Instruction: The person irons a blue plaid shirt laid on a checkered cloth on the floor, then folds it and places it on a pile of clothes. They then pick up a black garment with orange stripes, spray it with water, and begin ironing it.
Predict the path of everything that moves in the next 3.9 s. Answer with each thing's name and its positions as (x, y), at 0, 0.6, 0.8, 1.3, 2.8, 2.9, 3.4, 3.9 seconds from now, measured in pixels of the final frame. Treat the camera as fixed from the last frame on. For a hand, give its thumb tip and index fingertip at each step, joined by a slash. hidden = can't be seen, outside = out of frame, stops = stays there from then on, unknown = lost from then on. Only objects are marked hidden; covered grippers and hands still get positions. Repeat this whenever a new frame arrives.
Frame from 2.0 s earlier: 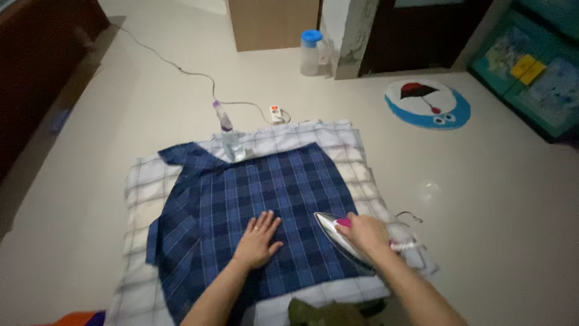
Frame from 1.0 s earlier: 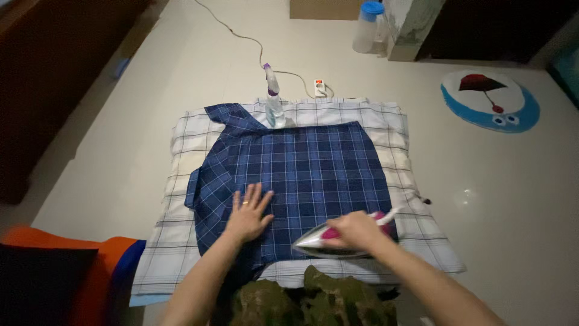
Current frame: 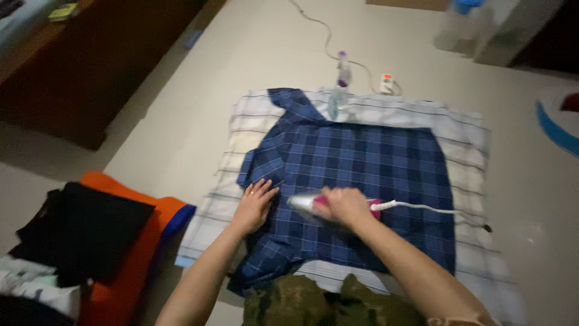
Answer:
pink and white clothes iron: (330, 209) (304, 211) (290, 206) (267, 209) (401, 205) (427, 213) (357, 176) (424, 176)
blue plaid shirt: (344, 186) (329, 184) (331, 180) (329, 179) (339, 185) stops
left hand: (270, 203)/(276, 188) (254, 205)/(248, 185) (252, 225)/(239, 207) (251, 233)/(241, 233) (296, 199)/(282, 176) (296, 200)/(282, 176) (329, 177)/(320, 155) (327, 182)/(319, 159)
right hand: (314, 208)/(327, 199) (297, 207)/(311, 197) (286, 206)/(299, 194) (262, 210)/(276, 198) (398, 186)/(411, 189) (423, 190)/(440, 195) (350, 161)/(366, 162) (416, 163)/(427, 171)

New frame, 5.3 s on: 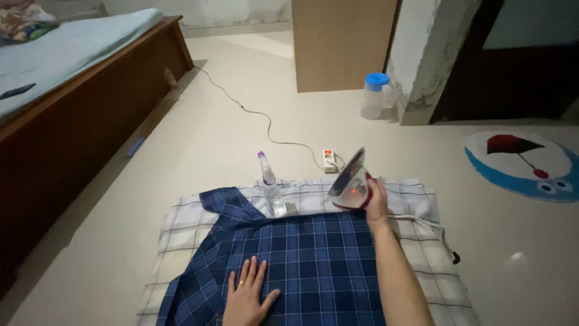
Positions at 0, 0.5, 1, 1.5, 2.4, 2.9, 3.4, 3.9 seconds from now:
blue plaid shirt: (285, 276) (285, 276) (304, 304) (307, 296) (295, 272) (299, 266) (296, 272) (303, 271)
left hand: (276, 290)/(261, 260) (278, 289)/(264, 259) outside outside (253, 296)/(260, 262) outside/(196, 324) (196, 282)/(198, 260) (201, 309)/(193, 315)
right hand: (373, 181)/(366, 179) (377, 204)/(386, 197) outside outside (380, 295)/(382, 276) (389, 286)/(412, 276) (359, 287)/(364, 265) (397, 295)/(414, 277)

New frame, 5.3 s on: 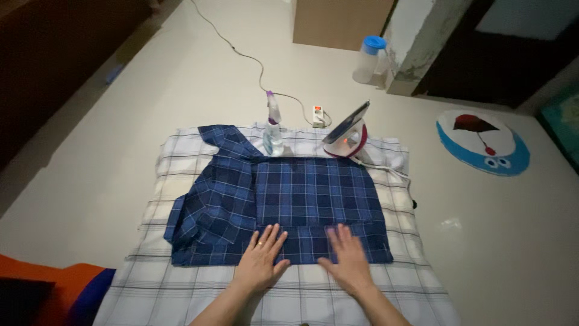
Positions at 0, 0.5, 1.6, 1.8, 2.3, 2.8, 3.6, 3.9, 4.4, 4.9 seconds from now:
left hand: (288, 263)/(284, 232) (257, 266)/(245, 234) (257, 230)/(241, 205) (256, 234)/(241, 230) (251, 242)/(246, 225) (239, 253)/(238, 246) (256, 228)/(241, 199) (256, 232)/(240, 202) (259, 234)/(235, 203) (243, 261)/(245, 234)
right hand: (320, 261)/(334, 228) (354, 242)/(368, 216) (282, 191)/(267, 184) (332, 188)/(325, 179) (315, 198)/(324, 182) (342, 216)/(348, 203) (256, 198)/(263, 196) (268, 183)/(275, 184) (269, 193)/(271, 186) (320, 257)/(313, 230)

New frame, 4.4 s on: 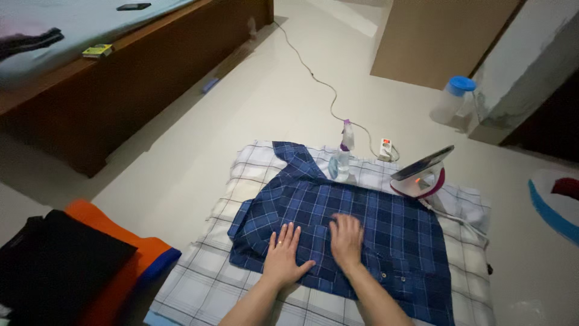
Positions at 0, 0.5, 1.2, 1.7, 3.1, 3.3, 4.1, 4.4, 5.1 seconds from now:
blue plaid shirt: (341, 240) (338, 241) (345, 243) (331, 262) (325, 282) (324, 286) (325, 282) (325, 282) (329, 275)
left hand: (313, 265)/(296, 226) (293, 288)/(301, 261) (262, 261)/(272, 248) (242, 309)/(251, 279) (304, 264)/(310, 259) (301, 276)/(309, 269) (343, 281)/(341, 246) (343, 280)/(335, 238) (310, 231)/(306, 229)
right hand: (331, 226)/(335, 219) (373, 311)/(370, 279) (418, 314)/(397, 283) outside/(392, 314) (421, 303)/(413, 286) (424, 318)/(414, 298) (377, 278)/(389, 259) (391, 267)/(402, 252) (360, 248)/(364, 247)

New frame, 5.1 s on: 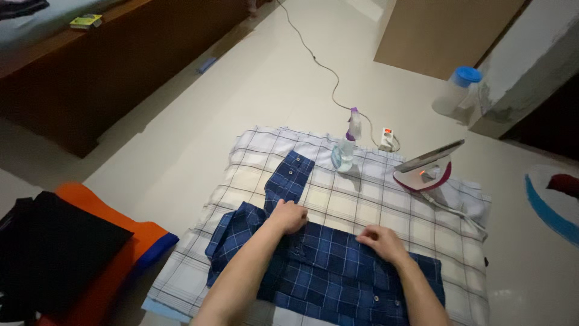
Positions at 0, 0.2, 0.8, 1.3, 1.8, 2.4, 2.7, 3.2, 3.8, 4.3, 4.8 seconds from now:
blue plaid shirt: (326, 267) (325, 269) (315, 264) (322, 270) (320, 271) (321, 274) (321, 274) (330, 280) (328, 273) (320, 273) (324, 274)
left hand: (307, 222)/(303, 220) (309, 220)/(306, 213) (250, 210)/(243, 210) (265, 222)/(257, 200) (277, 236)/(276, 215) (270, 241)/(275, 221) (265, 246)/(270, 225) (285, 241)/(291, 247) (275, 243)/(279, 236) (288, 233)/(286, 213) (300, 247)/(286, 220)
right hand: (357, 241)/(361, 240) (358, 237)/(358, 229) (287, 203)/(296, 186) (297, 237)/(292, 225) (279, 248)/(278, 222) (322, 230)/(321, 215) (319, 252)/(320, 231) (255, 290)/(258, 257) (408, 268)/(408, 264) (399, 287)/(412, 280) (353, 279)/(367, 253)

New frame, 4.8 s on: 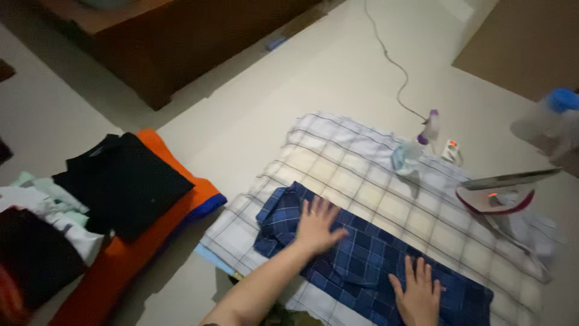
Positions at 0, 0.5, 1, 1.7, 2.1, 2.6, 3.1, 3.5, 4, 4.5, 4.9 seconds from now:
blue plaid shirt: (366, 263) (366, 263) (366, 263) (371, 261) (322, 233) (321, 241) (321, 241) (321, 241) (320, 239) (319, 233) (373, 186)
left hand: (345, 232)/(334, 204) (351, 233)/(339, 205) (361, 245)/(355, 215) (409, 282)/(411, 251) (326, 205)/(352, 201) (280, 202)/(312, 192) (289, 188)/(285, 171) (344, 233)/(334, 208) (314, 199)/(301, 176) (330, 223)/(320, 212) (314, 165)/(355, 168)
right hand: (390, 277)/(410, 255) (397, 269)/(414, 249) (440, 275)/(447, 265) (463, 290)/(467, 289) (362, 217)/(359, 203) (329, 252)/(344, 225) (335, 248)/(346, 223) (345, 237)/(355, 218) (367, 225)/(380, 217) (358, 228)/(372, 228) (365, 227)/(359, 211)

